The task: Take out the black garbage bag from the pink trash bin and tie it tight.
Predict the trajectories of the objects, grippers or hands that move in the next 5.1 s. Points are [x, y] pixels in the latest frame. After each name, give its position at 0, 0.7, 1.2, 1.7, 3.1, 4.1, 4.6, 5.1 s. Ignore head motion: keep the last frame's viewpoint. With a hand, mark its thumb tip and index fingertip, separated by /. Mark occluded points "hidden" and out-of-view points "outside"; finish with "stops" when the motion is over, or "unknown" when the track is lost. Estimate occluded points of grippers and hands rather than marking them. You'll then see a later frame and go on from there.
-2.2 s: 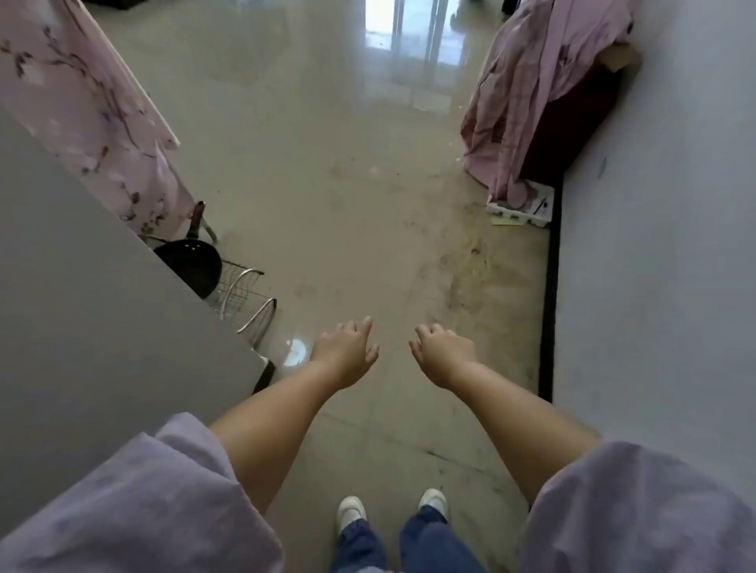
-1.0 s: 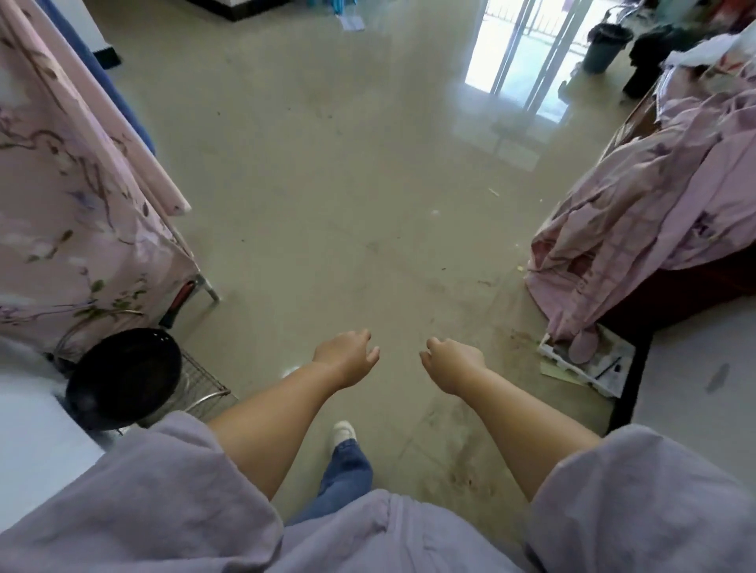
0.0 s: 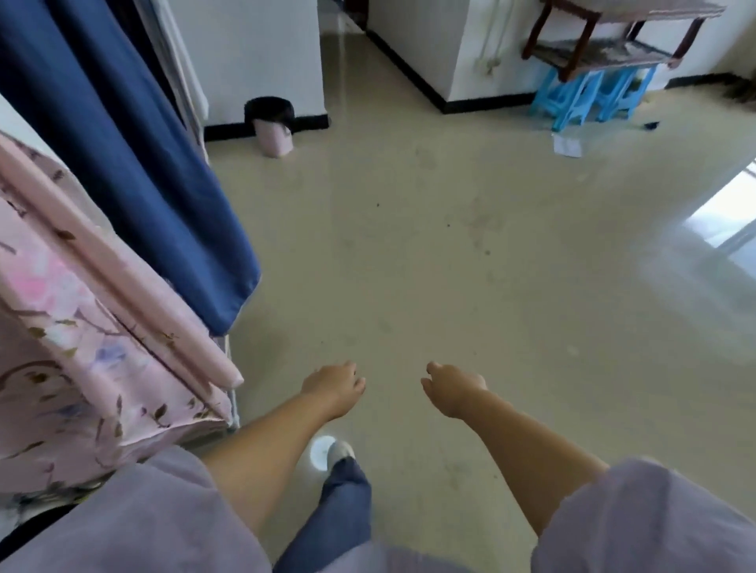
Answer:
left hand: [359, 376]/[347, 384] [326, 172]/[319, 182] [304, 107]/[298, 117] [273, 61]/[268, 70] [251, 112]/[251, 121] [251, 112]/[257, 115] [252, 114]/[252, 116] [251, 108]/[251, 108]
right hand: [428, 375]/[431, 369] [369, 173]/[373, 177] [342, 104]/[343, 111] [305, 64]/[309, 71] [286, 108]/[288, 110] [287, 108]/[284, 113] [289, 114]/[289, 114] [294, 101]/[295, 99]

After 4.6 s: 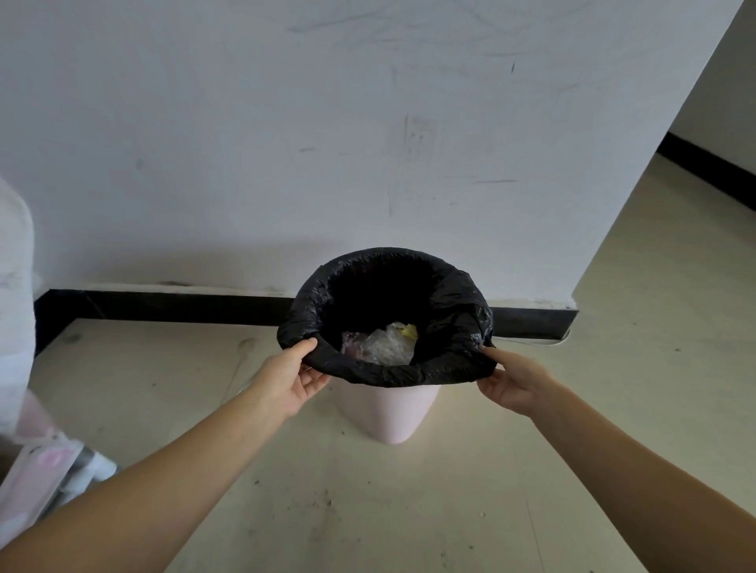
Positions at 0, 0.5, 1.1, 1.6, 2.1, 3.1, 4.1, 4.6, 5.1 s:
black garbage bag: [387, 315] [400, 305] [377, 305] [396, 319] [398, 314] [358, 339] [400, 378] [399, 382] [406, 299]
pink trash bin: [387, 409] [387, 409] [387, 409] [387, 409] [387, 409] [387, 409] [387, 409] [387, 409] [404, 390]
left hand: [320, 341]/[319, 343] [319, 324]/[320, 330] [381, 326]/[394, 325] [350, 325]/[368, 319] [364, 314]/[370, 324] [293, 379]/[297, 376] [407, 336]/[415, 333] [347, 300]/[346, 273] [334, 341]/[341, 340]
right hand: [473, 350]/[475, 354] [518, 310]/[525, 312] [393, 354]/[393, 342] [421, 324]/[402, 314] [369, 358]/[380, 365] [376, 370]/[368, 368] [414, 350]/[397, 336] [424, 340]/[410, 349] [440, 190]/[410, 180]

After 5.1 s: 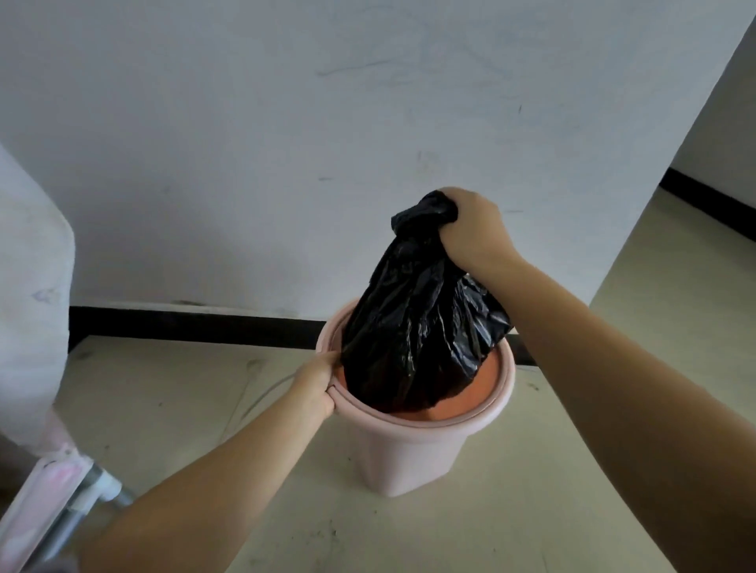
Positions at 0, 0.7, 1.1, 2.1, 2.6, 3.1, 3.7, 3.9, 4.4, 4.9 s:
black garbage bag: [419, 321] [554, 369] [505, 467] [493, 456] [513, 447] [503, 484] [477, 494] [466, 499] [456, 500] [445, 502]
pink trash bin: [413, 413] [369, 349] [371, 348] [360, 340] stops
left hand: [345, 362]/[352, 361] [325, 341]/[317, 336] [346, 328]/[300, 325] [396, 339]/[420, 341] [409, 300]/[426, 298] [512, 349]/[532, 358] [468, 395]/[478, 391] [464, 399]/[476, 414] [433, 406]/[412, 414] [316, 448]/[302, 446]
right hand: [453, 219]/[425, 209] [613, 256]/[585, 241] [510, 381]/[509, 383] [562, 360]/[535, 339] [589, 382]/[591, 376] [453, 388]/[471, 396] [481, 388]/[483, 424] [494, 398]/[492, 406] [498, 369]/[490, 382] [584, 455]/[582, 481]

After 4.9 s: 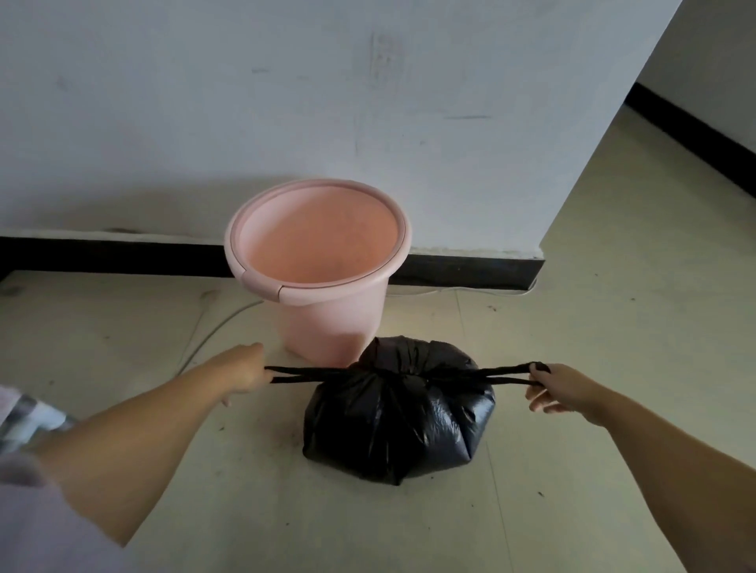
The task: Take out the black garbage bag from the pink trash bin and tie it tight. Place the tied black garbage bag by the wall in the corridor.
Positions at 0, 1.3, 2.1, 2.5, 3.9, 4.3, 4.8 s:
black garbage bag: [398, 411] [406, 414] [536, 262] hidden hidden hidden hidden
left hand: [270, 370]/[256, 369] [422, 338]/[403, 353] [521, 153]/[489, 178] unknown
right hand: [530, 364]/[526, 385] [441, 332]/[452, 346] [582, 156]/[599, 198] unknown

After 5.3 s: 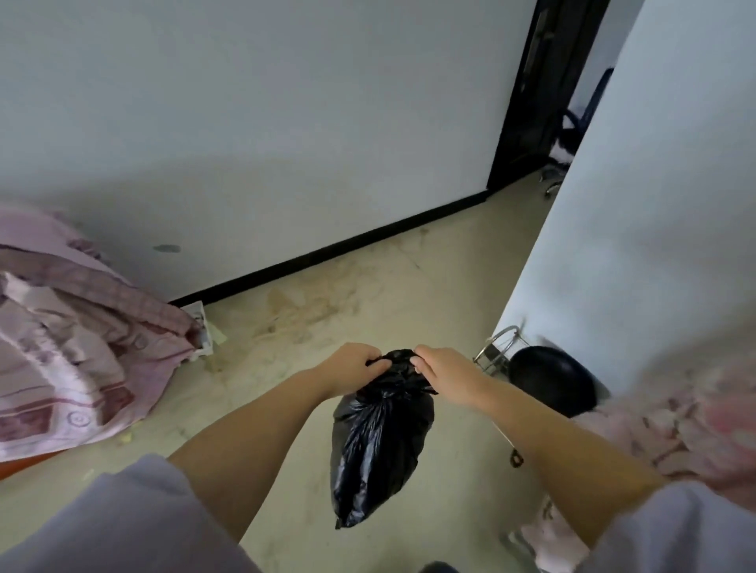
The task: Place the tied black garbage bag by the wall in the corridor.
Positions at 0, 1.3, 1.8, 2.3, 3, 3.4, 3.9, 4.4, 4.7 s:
black garbage bag: [380, 437] [437, 214] [481, 187] [484, 178] [472, 214] [471, 218] stops
left hand: [390, 359]/[368, 374] [452, 146]/[443, 143] [488, 124]/[481, 125] [493, 122]/[491, 123] [453, 158]/[459, 156] [457, 159]/[461, 158] [456, 141]/[455, 144] [438, 127]/[435, 131] [435, 131]/[430, 136]
right hand: [413, 356]/[423, 368] [463, 146]/[464, 154] [497, 119]/[499, 124] [500, 118]/[503, 120] [479, 178]/[482, 179] [480, 182]/[482, 184] [469, 144]/[474, 142] [444, 119]/[441, 123] [440, 129]/[437, 134]

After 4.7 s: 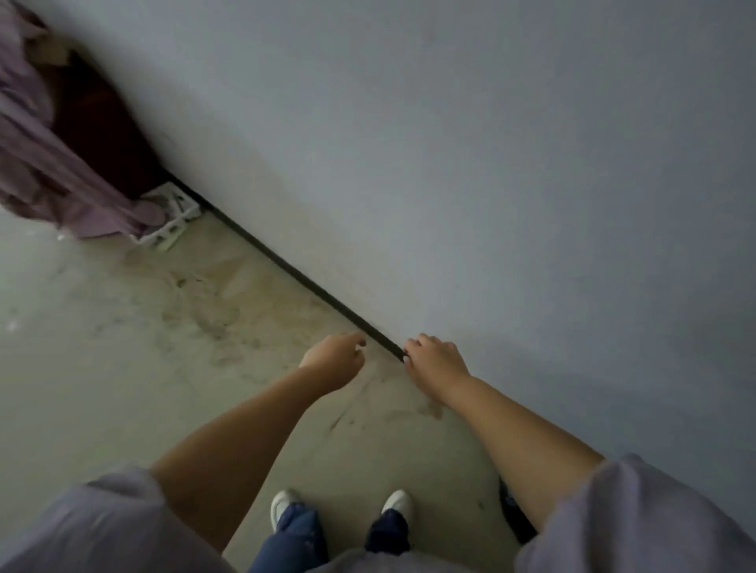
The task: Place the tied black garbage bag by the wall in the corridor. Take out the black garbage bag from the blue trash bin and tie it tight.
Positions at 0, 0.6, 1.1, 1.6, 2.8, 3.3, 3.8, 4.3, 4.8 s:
left hand: [359, 347]/[364, 339] outside outside outside outside outside outside outside outside
right hand: [411, 353]/[409, 353] [35, 423]/[55, 412] outside outside outside outside outside outside outside

